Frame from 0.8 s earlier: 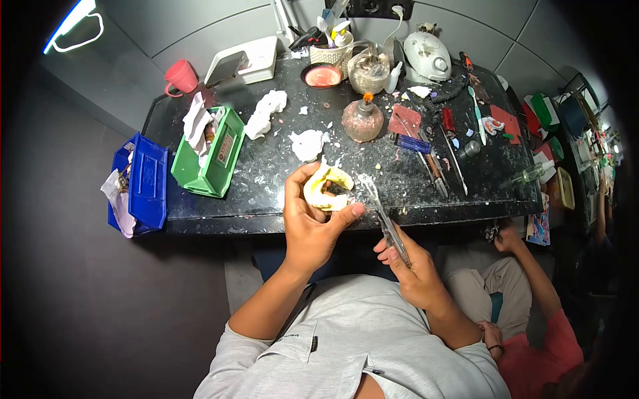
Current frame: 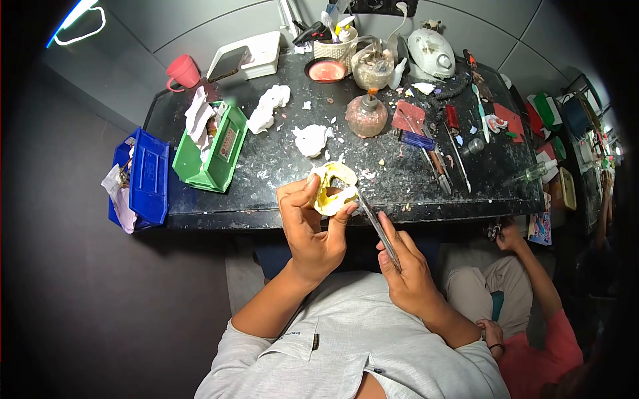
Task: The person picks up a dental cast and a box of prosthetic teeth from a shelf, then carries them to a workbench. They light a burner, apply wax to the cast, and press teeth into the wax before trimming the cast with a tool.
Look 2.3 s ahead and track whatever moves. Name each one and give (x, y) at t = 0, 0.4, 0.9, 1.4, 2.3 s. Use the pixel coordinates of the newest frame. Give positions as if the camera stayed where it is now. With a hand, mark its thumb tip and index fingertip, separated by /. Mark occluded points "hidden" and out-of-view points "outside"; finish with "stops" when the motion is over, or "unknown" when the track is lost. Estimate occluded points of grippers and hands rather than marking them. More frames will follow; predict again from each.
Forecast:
metal plaster knife: (379, 229) (388, 218) (396, 211) (392, 215) (380, 226)
yellow horseshoe-shaped dental cast: (327, 202) (300, 184) (289, 186) stops
yellow horseshoe-shaped dental cast: (340, 172) (340, 172) (340, 172) (326, 167) (320, 196)
left hand: (352, 204)/(318, 179) (320, 183)/(289, 163) (301, 169)/(288, 147) (316, 164)/(303, 163) (344, 201)/(316, 172)
right hand: (381, 253)/(385, 214) (391, 246)/(394, 209) (398, 240)/(396, 211) (396, 243)/(394, 213) (385, 252)/(386, 216)

